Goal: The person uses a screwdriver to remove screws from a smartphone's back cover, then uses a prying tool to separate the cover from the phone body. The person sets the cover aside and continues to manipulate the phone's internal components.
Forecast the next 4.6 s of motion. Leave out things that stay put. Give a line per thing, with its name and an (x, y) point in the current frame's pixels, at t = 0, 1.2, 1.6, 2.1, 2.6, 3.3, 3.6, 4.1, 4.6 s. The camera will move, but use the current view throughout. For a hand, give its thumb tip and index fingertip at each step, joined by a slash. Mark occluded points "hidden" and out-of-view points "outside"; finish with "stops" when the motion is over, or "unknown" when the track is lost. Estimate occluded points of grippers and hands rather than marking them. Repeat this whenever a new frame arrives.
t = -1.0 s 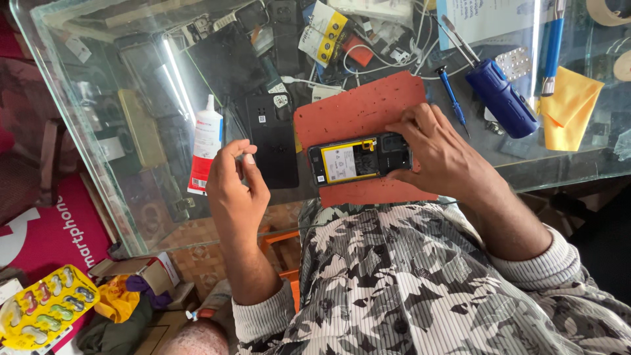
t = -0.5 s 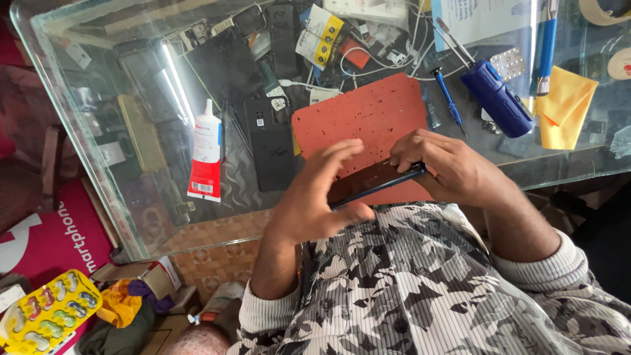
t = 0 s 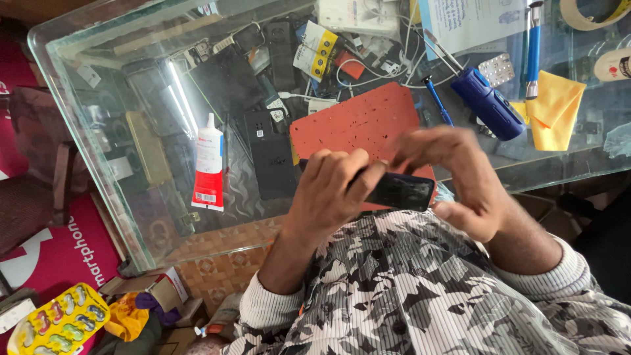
black smartphone with cracked screen: (380, 187) (337, 124) (368, 131) (369, 139) stops
dark blue rotary tool with metal shaft: (487, 102) (477, 95) (467, 113) (390, 185) (420, 195) (422, 207) (420, 213) (416, 223) (413, 234)
left hand: (368, 179)/(379, 160) (359, 130)/(341, 111) (377, 151)/(343, 104) (403, 124)/(413, 122) (419, 204)/(407, 213) (421, 217)/(417, 230) (404, 229)/(398, 249) (406, 225)/(405, 240) (408, 234)/(391, 256)
right hand: (421, 200)/(418, 153) (467, 108)/(491, 80) (452, 125)/(479, 99) (411, 158)/(419, 141) (452, 187)/(452, 180) (457, 189)/(459, 189) (523, 134)/(523, 136) (449, 203)/(442, 197) (489, 163)/(497, 166)

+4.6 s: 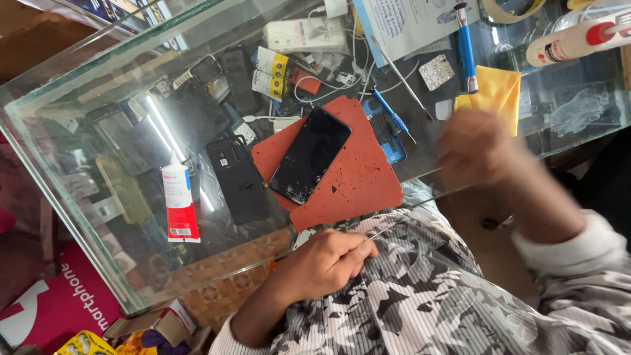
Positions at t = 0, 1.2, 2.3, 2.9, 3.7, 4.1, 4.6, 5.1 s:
dark blue rotary tool with metal shaft: (373, 237) (318, 242) (351, 199) (353, 204) (370, 217) (358, 215) (366, 218) (319, 275)
small metal clipper: hidden hidden (370, 184) (364, 193) (385, 189) (396, 187) (379, 206) (397, 182)
left hand: (368, 238)/(358, 261) (340, 183)/(359, 190) (346, 207)/(347, 228) (351, 211)/(346, 229) (357, 227)/(348, 244) (348, 226)/(341, 261) (362, 227)/(352, 251) (350, 225)/(349, 246)
right hand: (430, 160)/(436, 162) (590, 1)/(586, 12) (371, 190)/(364, 186) (365, 200)/(366, 204) (411, 174)/(409, 191) (412, 193)/(390, 182) (385, 206)/(374, 205) (404, 196)/(394, 176)

